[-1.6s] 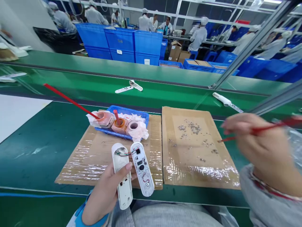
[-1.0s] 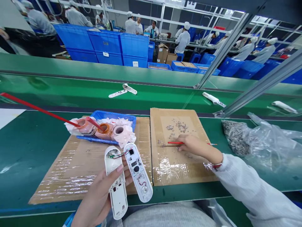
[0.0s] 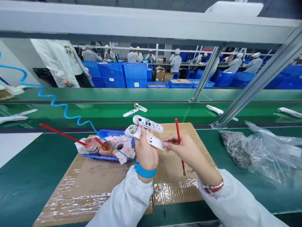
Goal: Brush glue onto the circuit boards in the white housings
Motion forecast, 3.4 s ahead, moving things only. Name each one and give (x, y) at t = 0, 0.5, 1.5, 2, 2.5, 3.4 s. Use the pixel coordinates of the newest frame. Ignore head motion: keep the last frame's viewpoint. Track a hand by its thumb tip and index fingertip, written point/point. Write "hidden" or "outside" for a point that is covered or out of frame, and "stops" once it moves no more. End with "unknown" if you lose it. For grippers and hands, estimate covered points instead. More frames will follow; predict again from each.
red glue brush: (180, 145) (180, 148) (183, 134) (215, 128) (233, 120) (204, 132)
white housing with circuit board: (146, 131) (149, 130) (172, 107) (161, 109) (152, 112) (152, 112)
white housing with circuit board: (135, 110) (135, 110) (135, 110) (135, 110) (181, 93) (194, 147)
left hand: (143, 127)/(140, 120) (145, 129)/(138, 123) (156, 105)/(155, 103) unknown
right hand: (162, 144)/(161, 143) (165, 140)/(166, 141) (172, 115)/(175, 120) (200, 114)/(205, 119) (217, 108)/(219, 114) (184, 133)/(180, 128)

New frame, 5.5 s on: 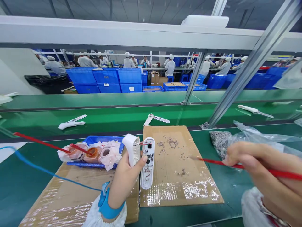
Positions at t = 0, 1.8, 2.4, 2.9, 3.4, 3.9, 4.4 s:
red glue brush: (248, 167) hidden (201, 183) (181, 114) (166, 131) (174, 129) (169, 144)
white housing with circuit board: (142, 159) (142, 155) (141, 156) (137, 159) (135, 154) (139, 140) (135, 132)
left hand: (147, 154)/(143, 148) (146, 146)/(144, 142) (147, 149)/(145, 145) (137, 150)/(135, 144) (135, 146)/(135, 140) (139, 135)/(140, 131) (138, 128)/(136, 123)

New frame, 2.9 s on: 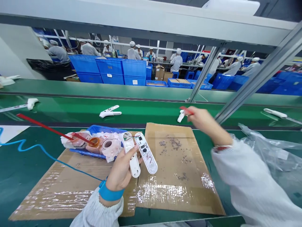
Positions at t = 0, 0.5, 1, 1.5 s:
red glue brush: (188, 112) (169, 128) (178, 126) (173, 141)
white housing with circuit board: (140, 153) (140, 148) (146, 134) (143, 125)
left hand: (140, 144)/(137, 138) (138, 139)/(138, 133) (143, 129)/(143, 125) (142, 122)/(140, 116)
right hand: (188, 115)/(187, 119) (167, 134)/(168, 132) (166, 127)/(168, 129) (159, 138)/(158, 139)

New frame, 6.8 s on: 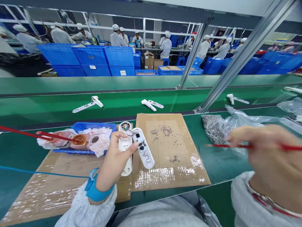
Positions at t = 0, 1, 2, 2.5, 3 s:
red glue brush: hidden (169, 174) (173, 157) hidden hidden
white housing with circuit board: (135, 148) (140, 143) (151, 109) (150, 94) (150, 94)
white housing with circuit board: (88, 104) (88, 104) (88, 104) (117, 101) hidden
left hand: (137, 142)/(125, 137) (142, 138)/(132, 133) (150, 108)/(143, 101) (136, 89)/(134, 88) unknown

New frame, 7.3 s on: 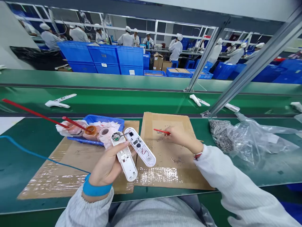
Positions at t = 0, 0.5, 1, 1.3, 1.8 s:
red glue brush: (165, 132) (158, 134) (177, 145) (172, 157) (169, 161)
white housing with circuit board: (133, 151) (127, 152) (143, 130) stops
left hand: (129, 142)/(128, 133) (123, 143)/(121, 134) (140, 124)/(140, 121) (145, 123)/(146, 121) (140, 120)/(142, 119)
right hand: (166, 135)/(165, 137) (160, 136)/(161, 138) (164, 138)/(157, 142) (165, 145)/(156, 147) (165, 153)/(156, 146)

